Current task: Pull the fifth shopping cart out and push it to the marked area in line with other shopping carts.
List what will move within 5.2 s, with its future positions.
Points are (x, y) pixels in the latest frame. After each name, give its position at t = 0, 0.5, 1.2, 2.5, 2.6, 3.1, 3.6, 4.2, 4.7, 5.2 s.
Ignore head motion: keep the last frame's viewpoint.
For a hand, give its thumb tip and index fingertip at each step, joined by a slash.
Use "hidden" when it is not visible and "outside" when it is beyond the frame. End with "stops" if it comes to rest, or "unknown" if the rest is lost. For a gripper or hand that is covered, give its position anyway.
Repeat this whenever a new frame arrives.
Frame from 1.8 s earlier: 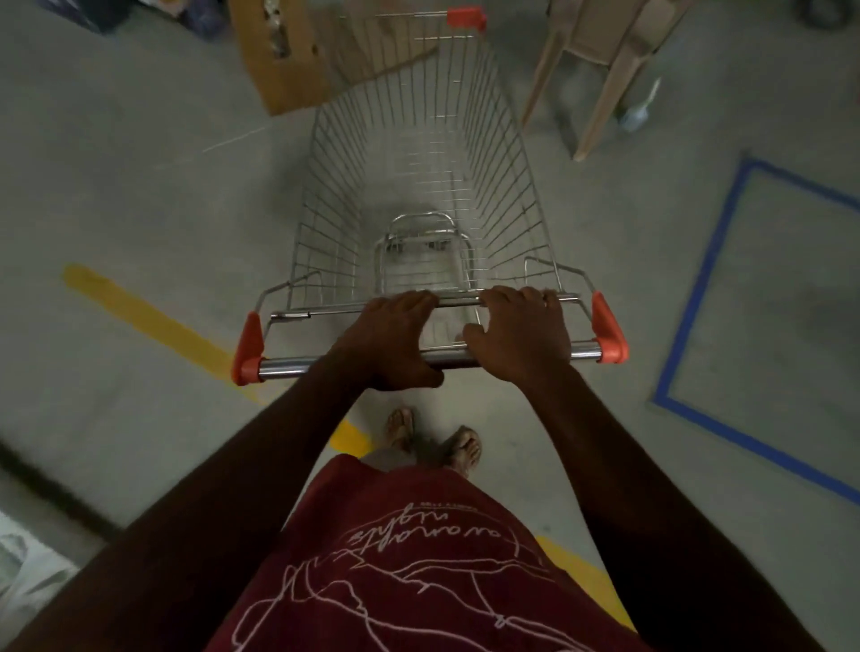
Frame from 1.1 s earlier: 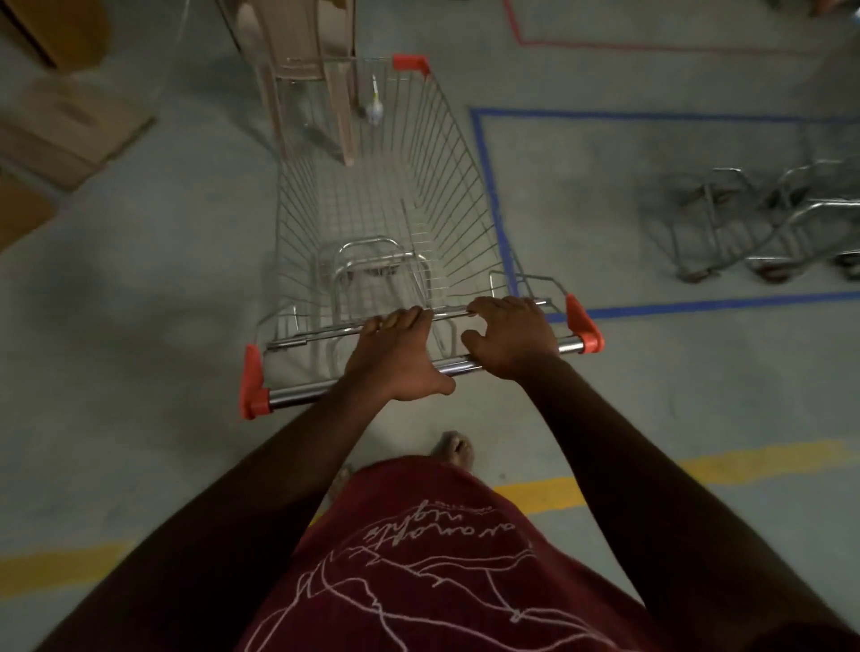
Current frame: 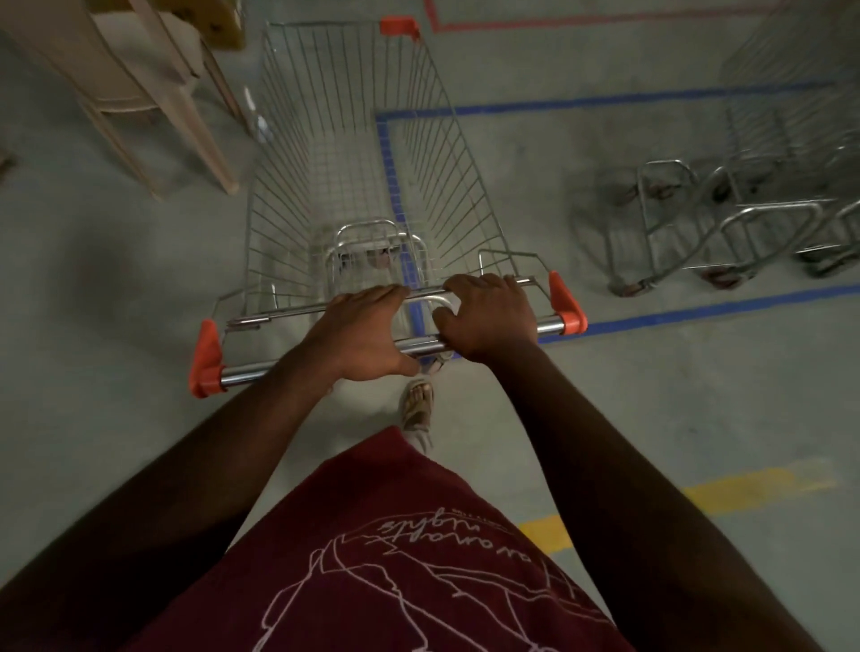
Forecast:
wire shopping cart with orange corners: (365, 202) (503, 100) (665, 53) (797, 51) (811, 58) (843, 65) (854, 54) outside outside outside
wire shopping cart with orange corners: (746, 175) (746, 175) (746, 175) (746, 175) (746, 175) (746, 175) (746, 175) outside outside outside
left hand: (423, 370)/(409, 283) (540, 255)/(519, 187) (690, 175)/(658, 123) (806, 171)/(773, 124) (824, 174)/(786, 131) (848, 190)/(814, 144) outside/(826, 139) outside outside outside
right hand: (441, 309)/(448, 289) (552, 208)/(552, 203) (701, 135)/(683, 134) (859, 129)/(825, 133) outside/(830, 155) outside outside outside outside outside

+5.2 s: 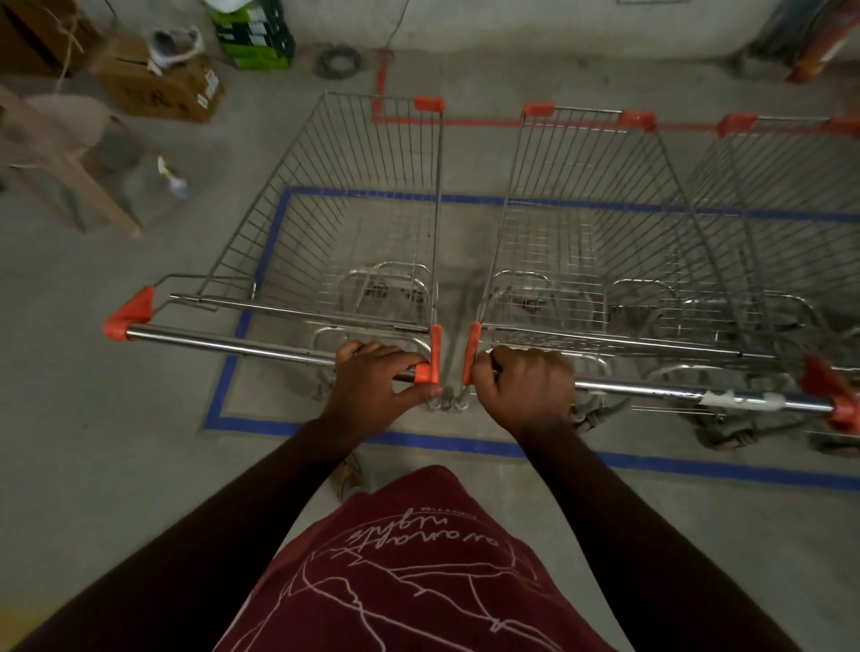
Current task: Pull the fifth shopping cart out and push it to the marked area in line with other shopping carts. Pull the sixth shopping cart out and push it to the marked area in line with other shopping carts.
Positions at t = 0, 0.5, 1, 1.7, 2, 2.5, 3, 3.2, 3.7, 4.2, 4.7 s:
wire shopping cart with orange corners: (352, 242) (354, 245) (356, 243) (358, 240) (353, 238) (353, 234) (353, 232) (351, 233) (331, 231) (366, 224) (366, 224)
wire shopping cart with orange corners: (598, 255) (587, 253) (568, 254) (554, 247) (558, 242) (560, 242) (559, 241) (557, 241) (547, 235) (621, 258) (681, 251)
wire shopping cart with orange corners: (786, 262) (786, 262) (786, 262) (786, 262) (786, 262) (786, 262) (786, 262) (786, 262) (786, 262) (786, 262) outside
left hand: (442, 385)/(425, 368) (442, 385)/(426, 367) (441, 383)/(426, 364) (455, 372)/(435, 356) (451, 370)/(434, 354) (448, 364)/(430, 346) (445, 358)/(427, 344) (449, 360)/(428, 347) (469, 353)/(466, 324) (689, 399)/(696, 379) (856, 395)/(831, 338)
right hand: (490, 351)/(505, 379) (492, 347)/(509, 371) (502, 361)/(520, 384) (482, 346)/(493, 376) (484, 339)/(495, 366) (472, 325)/(486, 361) (463, 358)/(467, 342) (462, 357)/(467, 341) (490, 378)/(502, 341) (720, 422)/(733, 386) (848, 421)/(843, 397)

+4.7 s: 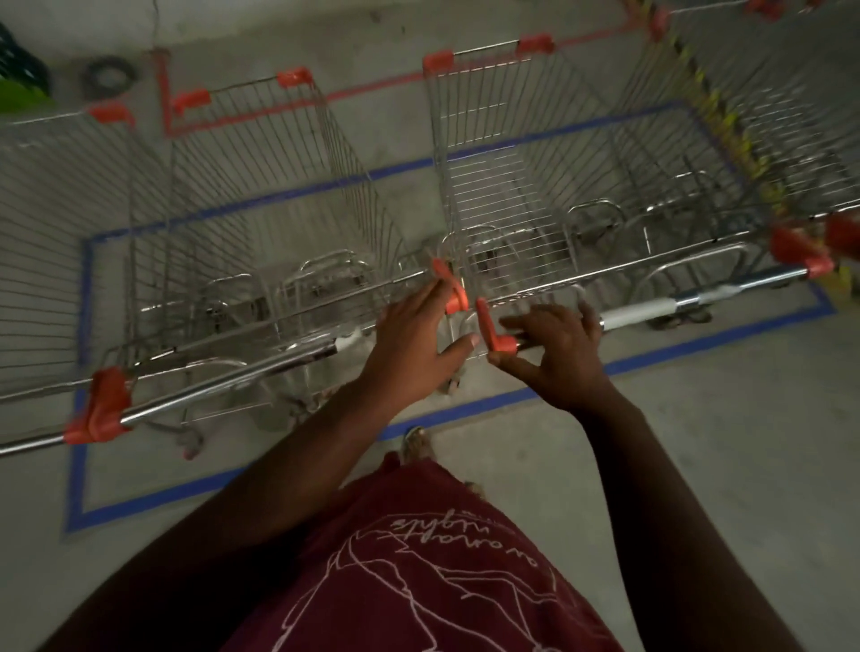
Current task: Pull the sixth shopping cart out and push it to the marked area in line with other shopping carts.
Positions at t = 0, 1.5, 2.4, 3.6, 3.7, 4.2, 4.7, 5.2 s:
wire shopping cart with orange corners: (269, 249) (290, 244) (315, 227) stops
wire shopping cart with orange corners: (551, 202) (543, 166) (586, 167) (630, 142) (658, 139) (710, 126) (707, 127) (704, 123)
wire shopping cart with orange corners: (779, 128) (779, 128) (779, 128) (798, 137) (799, 134) (793, 131) (803, 111) (812, 108)
left hand: (475, 335)/(458, 282) (474, 323)/(438, 291) (572, 287)/(560, 255) (786, 215)/(760, 199) (781, 215)/(763, 197) (792, 231)/(762, 206) (785, 233)/(758, 208) (783, 235)/(751, 211)
right hand: (493, 355)/(508, 326) (481, 320)/(473, 305) (597, 294)/(590, 265) (849, 228)/(852, 198) (849, 244)/(853, 193) (810, 242)/(803, 189) (796, 218)/(776, 167) (819, 205)/(822, 221)

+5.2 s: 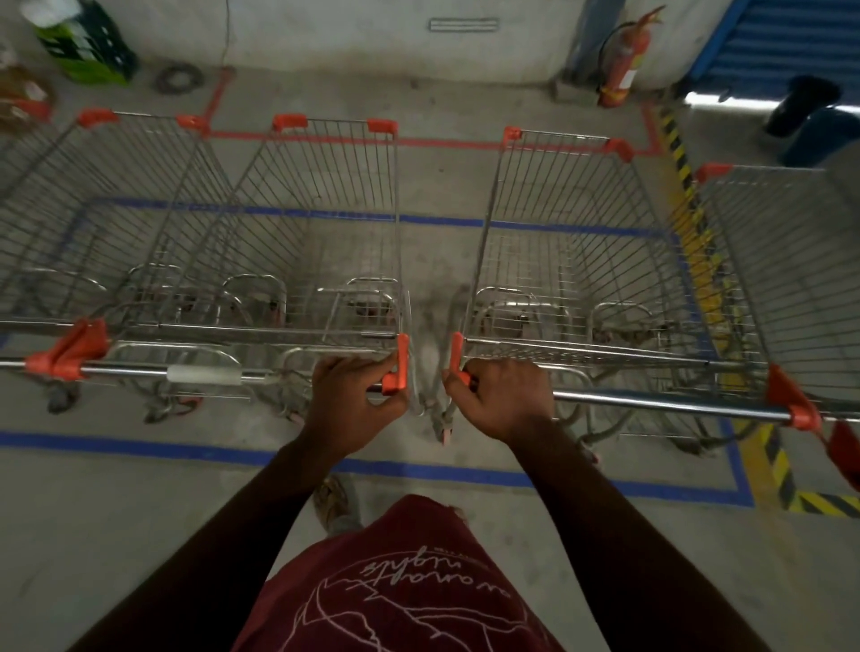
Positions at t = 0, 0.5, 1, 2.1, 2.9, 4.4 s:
wire shopping cart with orange corners: (309, 255) (306, 252) (302, 248) (301, 248) (266, 238) (618, 257)
wire shopping cart with orange corners: (578, 276) (546, 246) (548, 246) (537, 262) (514, 256) (647, 267)
wire shopping cart with orange corners: (800, 296) (800, 296) (800, 296) (800, 296) (800, 296) outside
left hand: (403, 391)/(399, 356) (404, 393)/(402, 359) (405, 386)/(400, 353) (411, 400)/(398, 352) (397, 385)/(392, 341) (778, 410)/(740, 386)
right hand: (447, 373)/(479, 391) (425, 340)/(452, 355) (445, 367)/(444, 359) (440, 393)/(443, 363) (471, 378)/(470, 353) (839, 497)/(841, 410)

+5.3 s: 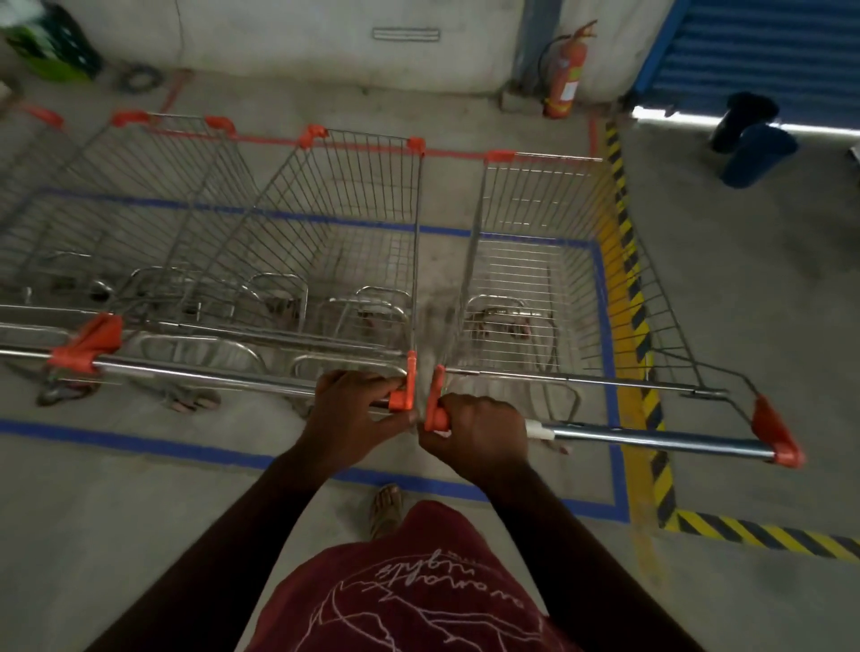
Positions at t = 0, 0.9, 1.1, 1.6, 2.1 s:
right hand: (426, 434)/(453, 425) (485, 397)/(522, 414) (484, 398)/(520, 406) (452, 420)/(495, 415) (448, 428)/(492, 426)

